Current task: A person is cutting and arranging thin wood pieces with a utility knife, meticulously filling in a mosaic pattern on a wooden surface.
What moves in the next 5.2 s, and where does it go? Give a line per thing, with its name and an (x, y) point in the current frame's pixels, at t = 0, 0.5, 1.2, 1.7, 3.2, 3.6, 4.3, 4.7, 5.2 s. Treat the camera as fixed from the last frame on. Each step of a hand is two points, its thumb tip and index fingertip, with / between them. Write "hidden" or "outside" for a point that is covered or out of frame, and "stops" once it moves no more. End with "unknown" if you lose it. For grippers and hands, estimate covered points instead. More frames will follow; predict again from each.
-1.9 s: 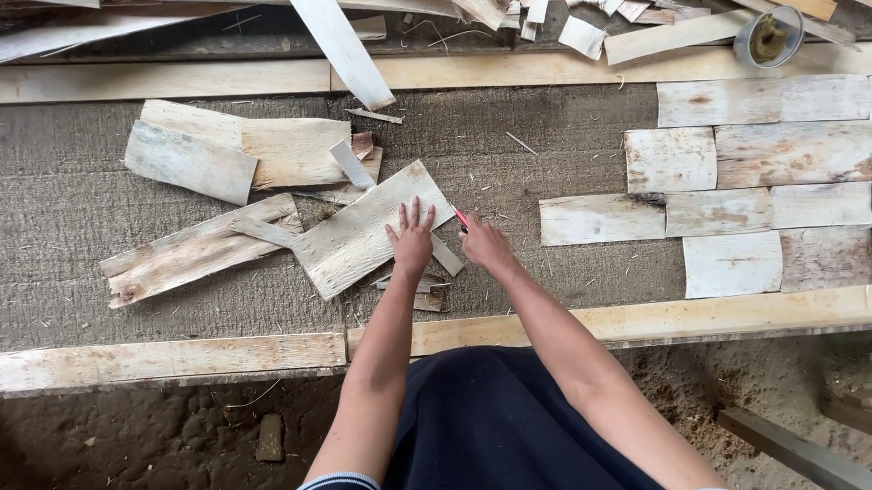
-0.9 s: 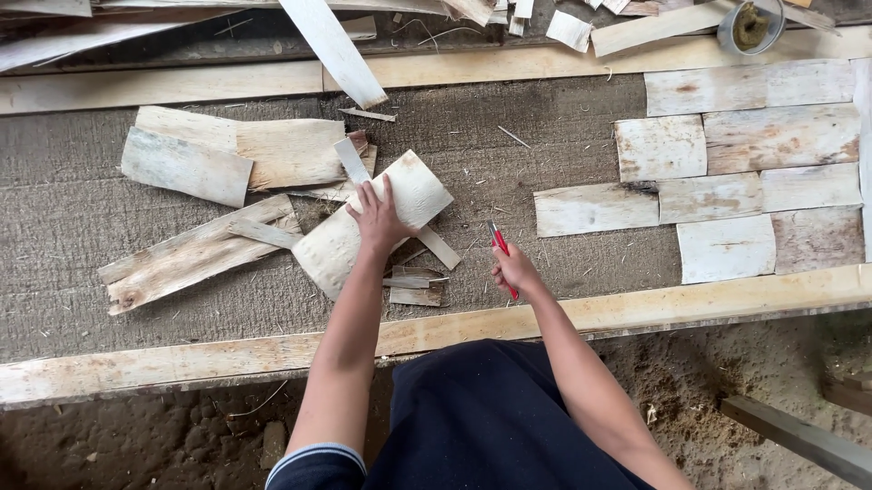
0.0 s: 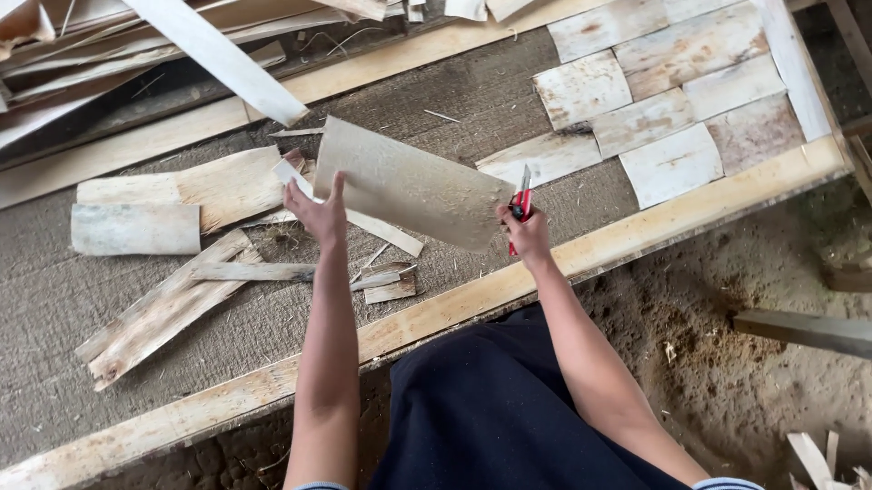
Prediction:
wide pale wood veneer sheet: (411, 184) (450, 218) (533, 226) (557, 216) (475, 122) (476, 123) (475, 126) (465, 115) (451, 166)
red utility knife: (519, 211) (552, 216) (637, 207) (654, 185) (564, 81) (565, 83) (564, 83) (567, 68) (538, 127)
left hand: (342, 173)/(294, 179) (381, 218)/(366, 220) (476, 240)/(456, 235) (505, 240)/(484, 230) (439, 150)/(404, 136) (442, 154)/(406, 140) (437, 157)/(405, 143) (404, 137)/(390, 132) (365, 224)/(362, 227)
right hand: (495, 209)/(505, 221) (533, 218)/(544, 214) (617, 209)/(619, 203) (641, 194)/(635, 186) (551, 89)/(548, 81) (552, 90)/(549, 82) (551, 92)/(548, 85) (548, 76)/(546, 71) (521, 130)/(523, 126)

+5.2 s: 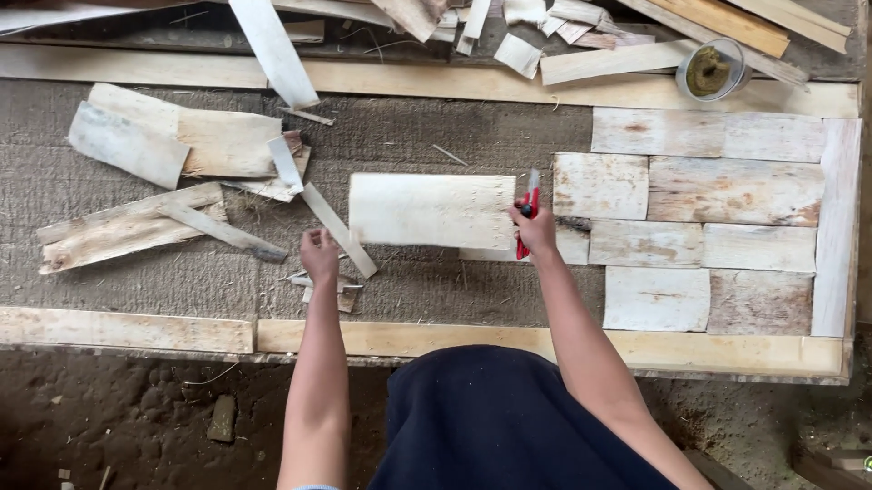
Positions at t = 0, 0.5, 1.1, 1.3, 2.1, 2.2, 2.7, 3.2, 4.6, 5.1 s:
wide pale wood veneer sheet: (432, 211) (434, 198) (360, 215) (349, 221) (326, 227) stops
red utility knife: (527, 212) (518, 241) (457, 229) (441, 220) (406, 253) (406, 263) (424, 270) (426, 272) (419, 262) (413, 242)
narrow straight wood strip: (339, 230) (335, 229) (245, 259) (258, 246) (373, 225) (381, 227) (401, 232) (404, 233) (400, 229) (399, 219)
left hand: (329, 231)/(326, 231) (355, 244)/(324, 237) (234, 262)/(238, 250) (247, 248)/(250, 240) (374, 225)/(370, 222) (381, 226)/(378, 223) (391, 240)/(391, 212) (381, 226)/(389, 204) (382, 227)/(391, 202) (384, 230)/(382, 190)
right hand: (509, 209)/(514, 204) (498, 234)/(507, 231) (438, 221)/(444, 215) (422, 217)/(427, 211) (376, 257)/(386, 252) (380, 268)/(389, 259) (402, 270)/(409, 267) (403, 275)/(406, 272) (395, 267)/(407, 254) (397, 246)/(396, 232)

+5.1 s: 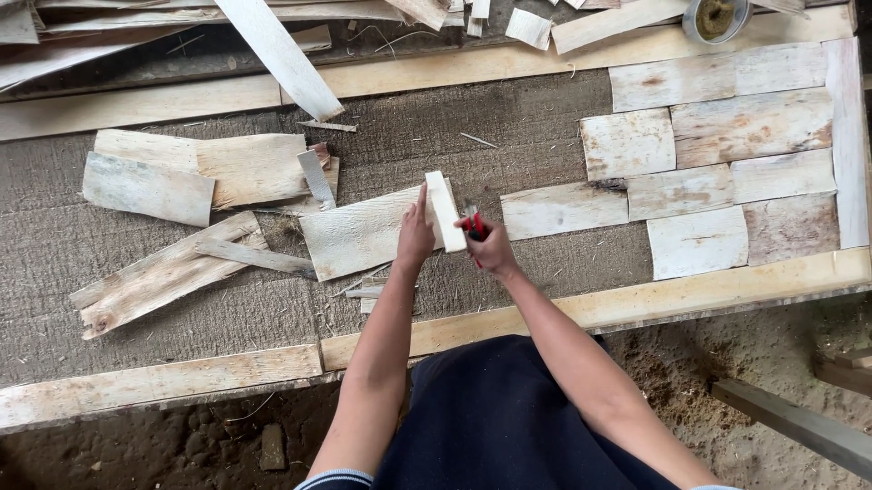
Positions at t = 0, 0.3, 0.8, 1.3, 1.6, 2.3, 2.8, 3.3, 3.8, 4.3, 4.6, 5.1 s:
red utility knife: (476, 231) (504, 177) (478, 232) (470, 258) (474, 253) (486, 246) (485, 233) (466, 246) (465, 249) (467, 249) (473, 219) (469, 238)
narrow straight wood strip: (444, 212) (470, 202) (455, 237) (453, 234) (453, 233) (451, 219) (445, 208) stops
left hand: (431, 226)/(425, 186) (421, 238)/(423, 192) (448, 235)/(441, 202) (443, 236)/(440, 204) (447, 238)/(440, 205) stops
right hand: (460, 239)/(456, 225) (477, 175)/(486, 183) (462, 248)/(474, 251) (458, 282)/(474, 266) (461, 274)/(472, 267) (468, 257)/(477, 253) (459, 250)/(474, 246) (449, 269)/(466, 251) (452, 266)/(465, 248) (454, 261)/(464, 249) (463, 233)/(469, 230) (447, 263)/(467, 241)

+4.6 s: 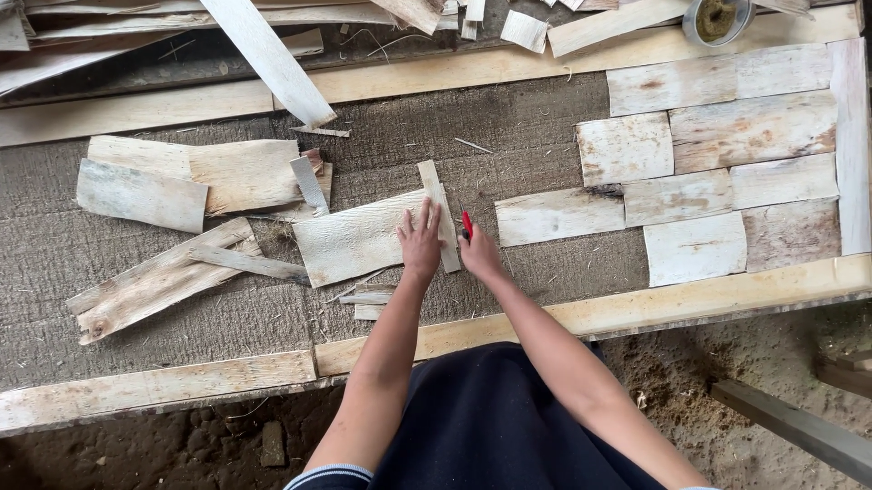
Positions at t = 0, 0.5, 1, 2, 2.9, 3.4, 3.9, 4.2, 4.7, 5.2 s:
red utility knife: (467, 226) (463, 246) (462, 246) (449, 197) (463, 252) (467, 238) (446, 195) (445, 197) (462, 248) (471, 265)
right hand: (457, 241)/(463, 237) (440, 271)/(461, 249) (446, 269)/(461, 249) (441, 221)/(450, 211) (453, 275)/(462, 268) (459, 253)/(467, 254) (435, 213)/(448, 214) (436, 211)/(448, 212) (445, 267)/(456, 266) (458, 281)/(469, 284)

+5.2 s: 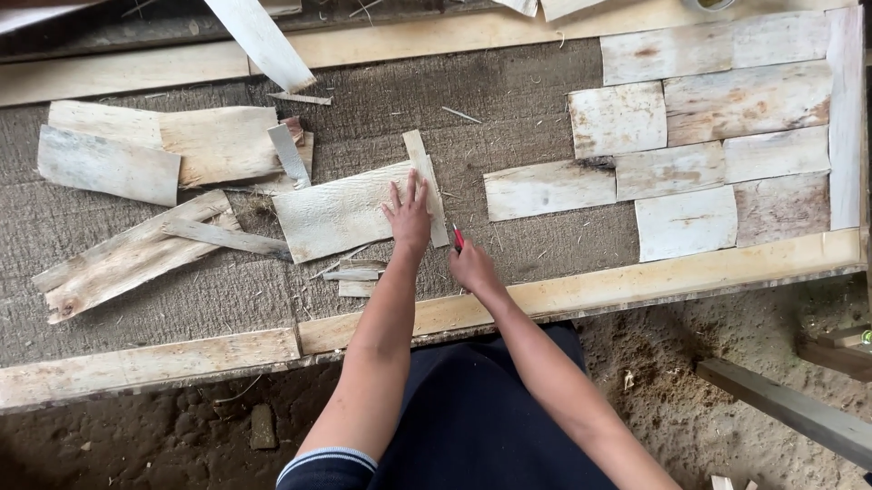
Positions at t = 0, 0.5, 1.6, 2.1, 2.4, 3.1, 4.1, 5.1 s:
wide pale wood veneer sheet: (354, 211) (355, 213) (353, 208) (355, 211) (355, 214) (334, 240) (328, 271) (319, 260)
red utility knife: (458, 241) (435, 170) (446, 230) (454, 223) (450, 226) (419, 261) (379, 346) (379, 346)
narrow straight wood strip: (428, 188) (425, 187) (425, 186) (426, 187) (424, 188) (317, 201) stops
left hand: (432, 220)/(425, 183) (433, 221)/(426, 184) (429, 217)/(424, 181) (409, 206)/(389, 166) (405, 205)/(386, 170) (364, 196)/(354, 196) (367, 228)/(359, 219) (342, 205)/(332, 202)
right hand: (445, 257)/(457, 261) (429, 195)/(442, 195) (434, 250)/(447, 254) (436, 246)/(455, 239) (434, 246)/(450, 242) (400, 257)/(414, 254) (408, 228)/(409, 231) (407, 242)/(413, 243)

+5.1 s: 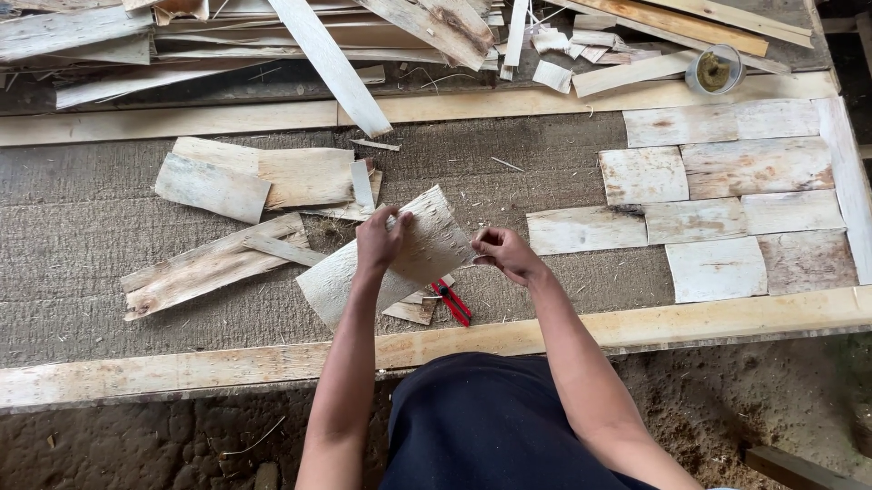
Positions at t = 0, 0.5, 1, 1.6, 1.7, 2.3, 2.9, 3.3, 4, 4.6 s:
wide pale wood veneer sheet: (387, 259) (388, 261) (388, 263) (401, 270) (399, 268) (398, 270) (393, 273) (395, 274) (403, 272) (412, 273)
left hand: (410, 214)/(399, 215) (410, 216)/(400, 215) (413, 224)/(405, 222) (431, 233)/(423, 229) (427, 231)/(420, 228) (432, 236)/(425, 231) (432, 238)/(425, 232) (435, 241)/(429, 235) stops
right hand: (469, 242)/(473, 243) (470, 244)/(470, 244) (480, 230)/(477, 229) (467, 221)/(465, 244) (473, 218)/(476, 244) (467, 220)/(468, 243) (470, 221)/(471, 240) (471, 220)/(465, 238) (472, 224)/(465, 237) (482, 217)/(476, 222)

